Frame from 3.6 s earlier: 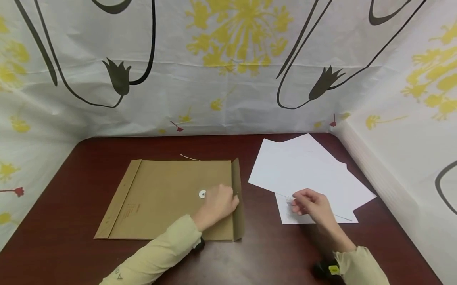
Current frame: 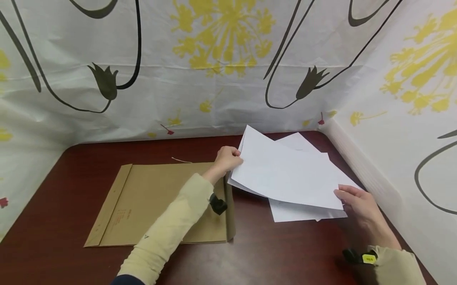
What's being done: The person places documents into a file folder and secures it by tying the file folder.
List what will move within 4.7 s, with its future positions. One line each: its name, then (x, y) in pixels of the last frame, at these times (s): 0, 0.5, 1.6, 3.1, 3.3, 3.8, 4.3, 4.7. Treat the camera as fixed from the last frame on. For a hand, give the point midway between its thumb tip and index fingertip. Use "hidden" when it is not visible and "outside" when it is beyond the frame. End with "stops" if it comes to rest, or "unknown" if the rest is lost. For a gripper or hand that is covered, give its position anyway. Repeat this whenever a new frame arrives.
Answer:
bunch of white printed sheets: (284, 170) (269, 164) (237, 167) (226, 180) (224, 183) (218, 181) (215, 183) (211, 184)
left hand: (244, 159) (224, 160) (189, 159) (196, 173) (197, 174) (191, 170) (189, 169) (187, 157)
right hand: (337, 190) (323, 185) (289, 189) (254, 217) (249, 223) (256, 224) (256, 222) (255, 219)

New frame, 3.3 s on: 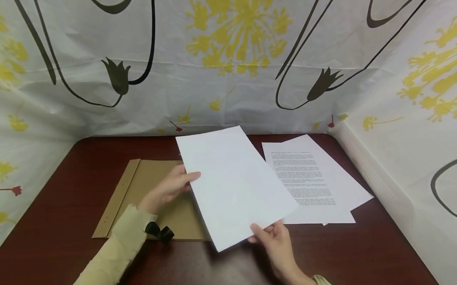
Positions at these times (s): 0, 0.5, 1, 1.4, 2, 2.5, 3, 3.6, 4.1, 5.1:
bunch of white printed sheets: (232, 182) (226, 181) (223, 183) (219, 183) (216, 156) (219, 144) (237, 156) (241, 142) (237, 154) (229, 168)
left hand: (205, 173) (199, 168) (197, 167) (196, 155) (210, 128) (214, 129) (231, 128) (214, 143) (202, 147) (195, 153)
right hand: (257, 224) (263, 226) (264, 224) (262, 220) (257, 188) (242, 187) (271, 170) (298, 165) (290, 176) (275, 193)

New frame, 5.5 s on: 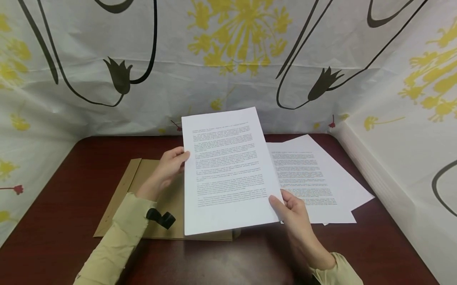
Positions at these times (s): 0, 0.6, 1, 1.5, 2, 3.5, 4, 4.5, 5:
bunch of white printed sheets: (228, 169) (226, 170) (226, 171) (225, 171) (226, 172) (232, 191) (257, 175) (253, 178) (241, 183)
left hand: (195, 152) (195, 152) (195, 153) (195, 153) (195, 153) (206, 163) (204, 179) (205, 183) (191, 175)
right hand: (273, 194) (269, 197) (267, 200) (266, 201) (267, 200) (270, 202) (281, 196) (275, 202) (297, 199)

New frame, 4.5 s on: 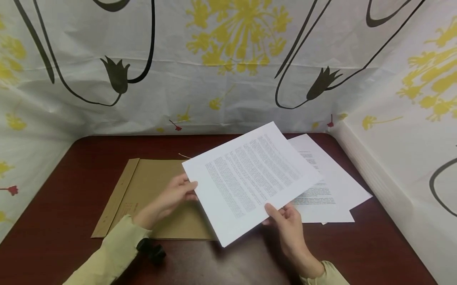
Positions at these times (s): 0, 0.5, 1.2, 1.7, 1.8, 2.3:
bunch of white printed sheets: (251, 178) (238, 183) (230, 196) (247, 194) (253, 192) hidden
left hand: (202, 183) (189, 175) (185, 177) (197, 178) (201, 178) unknown
right hand: (272, 202) (294, 199) (293, 207) (309, 203) (316, 203) unknown

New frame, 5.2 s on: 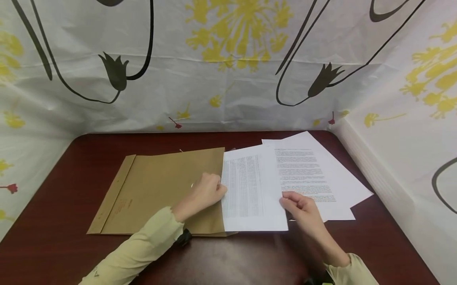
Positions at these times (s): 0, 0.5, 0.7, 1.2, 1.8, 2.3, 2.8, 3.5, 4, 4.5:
bunch of white printed sheets: (248, 189) (239, 189) (237, 190) (232, 188) (231, 189) (229, 189) (228, 189) (225, 190) stops
brown string-tie file folder: (166, 192) (168, 192) (169, 192) (168, 191) (169, 192) (167, 190) (168, 190) (168, 188) (167, 187) (174, 183)
right hand: (282, 199) (255, 204) (250, 203) (241, 199) (240, 201) (238, 201) (236, 203) (231, 202) (233, 206) (226, 207)

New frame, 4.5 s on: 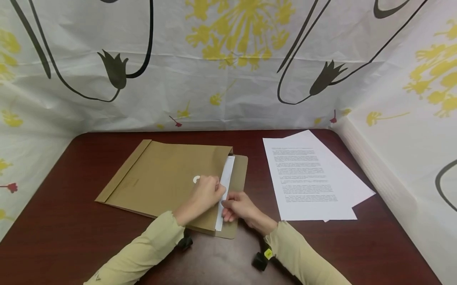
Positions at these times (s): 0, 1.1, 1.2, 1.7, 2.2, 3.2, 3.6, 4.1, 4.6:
bunch of white printed sheets: (225, 192) (229, 193) (229, 195) (229, 195) (228, 192) (224, 184) (221, 176) stops
brown string-tie file folder: (174, 183) (182, 177) (182, 178) (181, 178) (172, 183) (165, 189) (162, 197) (160, 204) (159, 204)
left hand: (221, 190) (223, 191) (223, 193) (214, 218) (218, 221) (220, 225) (221, 226) (221, 228) (223, 210)
right hand: (227, 207) (224, 214) (224, 216) (225, 216) (224, 215) (228, 196) (225, 192) (221, 190) (223, 195)

